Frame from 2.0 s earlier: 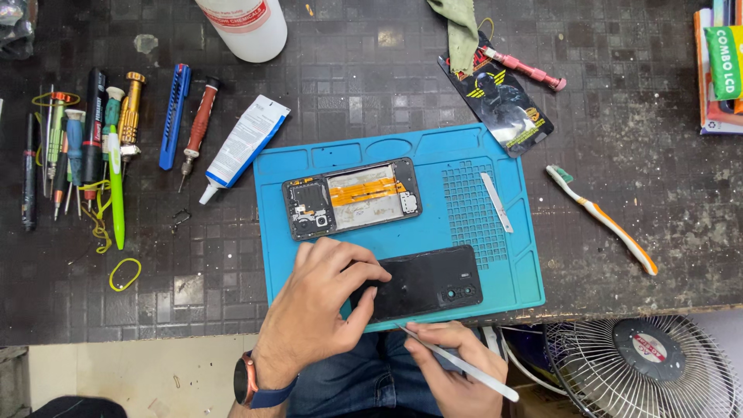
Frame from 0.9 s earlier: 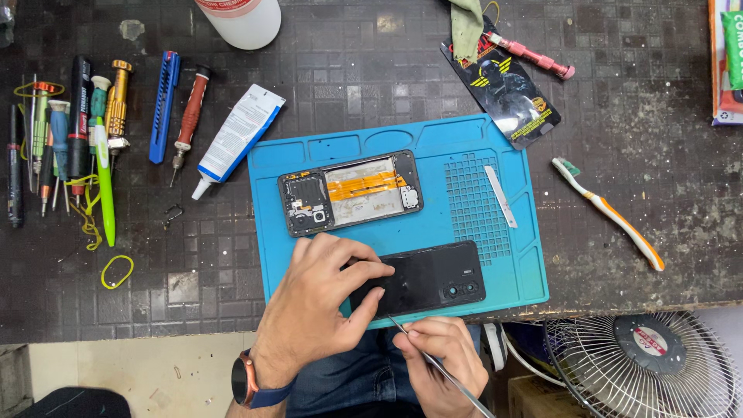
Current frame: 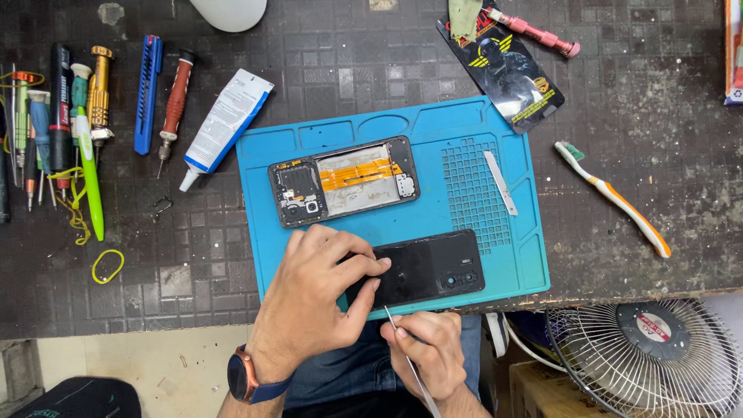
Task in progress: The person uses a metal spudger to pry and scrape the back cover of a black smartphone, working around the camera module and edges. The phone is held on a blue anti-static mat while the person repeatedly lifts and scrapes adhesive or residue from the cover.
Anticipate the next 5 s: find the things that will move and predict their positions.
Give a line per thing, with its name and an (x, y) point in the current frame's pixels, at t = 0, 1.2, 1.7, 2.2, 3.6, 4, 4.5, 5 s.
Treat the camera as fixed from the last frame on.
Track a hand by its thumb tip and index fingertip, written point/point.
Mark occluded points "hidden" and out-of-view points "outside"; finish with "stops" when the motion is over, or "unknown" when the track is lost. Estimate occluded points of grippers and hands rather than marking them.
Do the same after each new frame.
metal tweezers (pry tool): (414, 369) (391, 359) (379, 331) (411, 331) (387, 346) (367, 350) (375, 333) (470, 308)
right hand: (380, 325)/(397, 330) (380, 317)/(386, 300) (388, 307)/(393, 305) (414, 307)/(419, 298) (393, 314)/(395, 294) (393, 331)/(399, 320) (402, 323)/(402, 308) (496, 306)/(490, 296)

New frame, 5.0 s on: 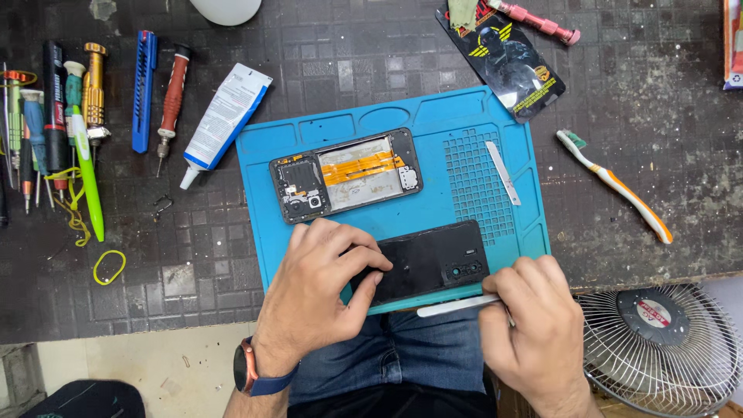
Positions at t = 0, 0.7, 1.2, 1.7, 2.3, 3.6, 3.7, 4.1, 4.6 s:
metal tweezers (pry tool): (474, 302) (630, 328) (530, 292) (443, 284) (394, 267) (601, 269) (620, 269) (689, 234) (568, 260)
left hand: (374, 279)/(378, 271) (333, 253)/(347, 244) (363, 264)/(367, 247) (336, 271)/(360, 252) (363, 276)/(347, 240) (366, 270)/(349, 243) (367, 271)/(348, 243) (366, 271)/(349, 243) (421, 276)/(417, 247)
right hand: (499, 299)/(494, 289) (590, 300)/(557, 278) (472, 302)/(546, 242) (433, 290)/(438, 258) (378, 265)/(388, 259) (552, 246)/(561, 240) (624, 261)/(619, 253) (674, 257)/(674, 265) (512, 248)/(518, 237)

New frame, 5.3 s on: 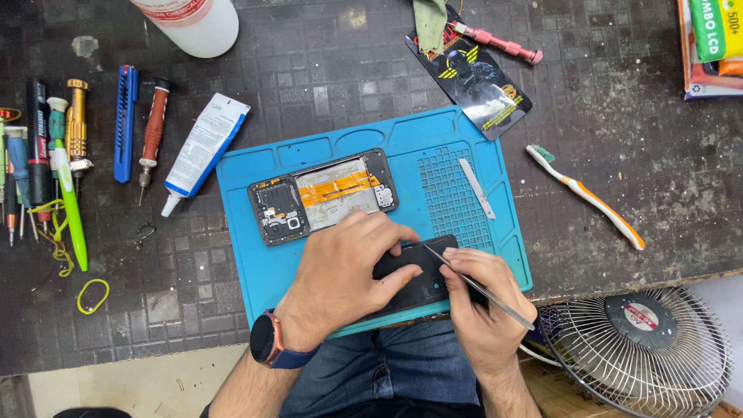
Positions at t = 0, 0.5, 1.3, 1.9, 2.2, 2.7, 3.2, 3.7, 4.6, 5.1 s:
metal tweezers (pry tool): (476, 286) (465, 295) (469, 294) (474, 295) (482, 291) (498, 310) (503, 316) (502, 313) (511, 311) (539, 303)
black phone back cover: (401, 279) (402, 275) (401, 274) (401, 275) (408, 277) (402, 272) (417, 271) (409, 271) (404, 276) (404, 277)
left hand: (415, 274)/(412, 244) (418, 272)/(411, 248) (415, 269)/(411, 245) (414, 260)/(410, 242) (424, 253)/(420, 241) (428, 248)/(413, 238) (428, 233)/(413, 235) (424, 223)/(420, 221) (434, 245)/(427, 231) (431, 243)/(424, 233)
right hand: (445, 264)/(455, 259) (436, 266)/(447, 264) (438, 263)/(450, 266) (443, 261)/(457, 264) (453, 258)/(469, 262) (467, 270)/(498, 276) (471, 279)/(500, 279) (472, 276)/(500, 277) (478, 276)/(508, 278) (507, 272)/(529, 275)

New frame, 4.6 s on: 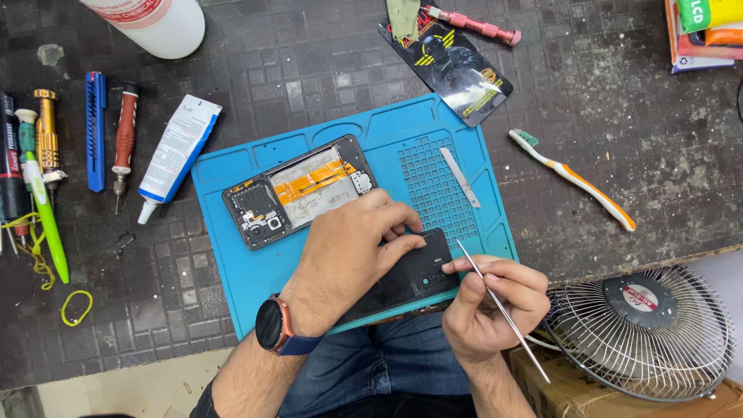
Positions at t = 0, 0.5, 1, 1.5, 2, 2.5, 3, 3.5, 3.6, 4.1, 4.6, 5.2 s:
metal tweezers (pry tool): (502, 310) (531, 301) (534, 303) (540, 300) (501, 282) (478, 285) (469, 287) (475, 286) (474, 285) (490, 292) (478, 289) (477, 294)
left hand: (422, 246)/(414, 232) (418, 244)/(411, 234) (423, 245)/(412, 235) (425, 241)/(410, 230) (424, 239)/(413, 226) (423, 241)/(418, 228) (424, 241)/(414, 232) (426, 241)/(416, 230) (426, 241)/(415, 230) (432, 233)/(428, 222) (429, 242)/(420, 235) (434, 244)/(424, 237)
right hand: (467, 276)/(498, 276) (496, 270)/(520, 272) (502, 278)/(525, 275) (503, 285)/(518, 270) (473, 258)/(480, 246) (451, 259)/(466, 256) (443, 258)/(456, 258) (448, 255)/(463, 257) (446, 256)/(461, 256) (460, 258)/(481, 256) (449, 258)/(463, 256) (447, 258)/(462, 257)

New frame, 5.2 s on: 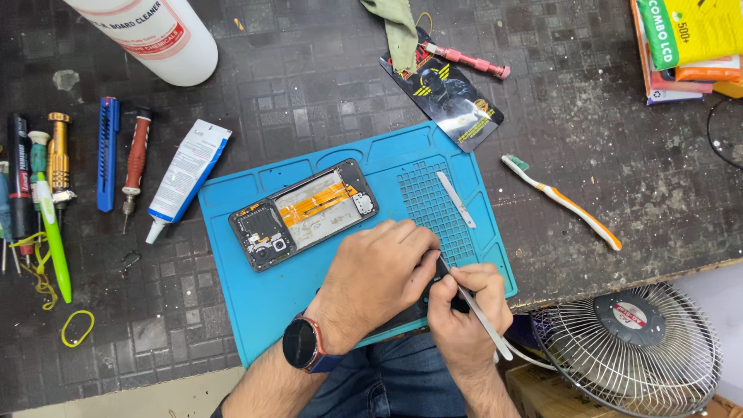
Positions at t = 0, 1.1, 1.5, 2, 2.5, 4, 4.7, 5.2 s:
metal tweezers (pry tool): (476, 309) (471, 306) (472, 309) (487, 290) (522, 290) (478, 284) (507, 311) (453, 306)
black phone back cover: (401, 298) (385, 299) (385, 299) (385, 299) (385, 299) (387, 298) stops
left hand: (434, 260)/(425, 253) (320, 265)/(353, 204) (182, 258)/(285, 154) (299, 283)/(274, 246) (324, 305)/(290, 271) (356, 338)/(333, 274) (379, 319)/(358, 267) (377, 316)/(366, 266)
right hand: (446, 275)/(460, 272) (446, 277)/(459, 273) (447, 277)/(461, 274) (452, 278)/(485, 256) (467, 292)/(535, 260) (468, 291)/(482, 272) (502, 308)/(516, 298) (453, 310)/(459, 298)

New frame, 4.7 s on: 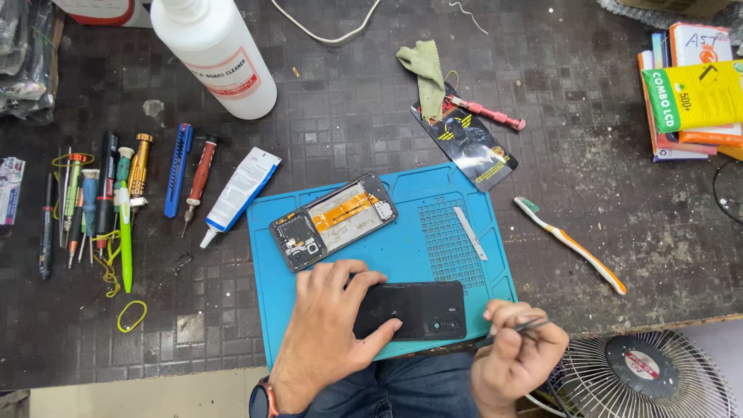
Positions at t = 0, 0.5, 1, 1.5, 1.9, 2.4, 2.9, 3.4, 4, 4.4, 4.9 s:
metal tweezers (pry tool): (517, 330) (465, 322) (442, 334) (442, 330) (445, 332) (457, 336) (456, 331) (458, 326) (484, 333) (497, 309) (498, 333)
left hand: (395, 328)/(378, 278) (394, 325)/(386, 277) (391, 324)/(396, 290) (392, 322)/(397, 290) (392, 321)/(397, 287) (391, 321)/(396, 287) (395, 326)/(393, 289) (262, 349)/(296, 243) (362, 334)/(319, 246) (384, 326)/(348, 265) (345, 294)/(331, 269)
right hand: (512, 326)/(526, 319) (465, 326)/(472, 315) (435, 335)/(440, 329) (433, 331)/(440, 328) (435, 334)/(445, 328) (452, 340)/(463, 332) (449, 334)/(460, 329) (448, 328)/(460, 322) (482, 341)/(490, 321) (517, 330)/(509, 318) (502, 340)/(512, 329)

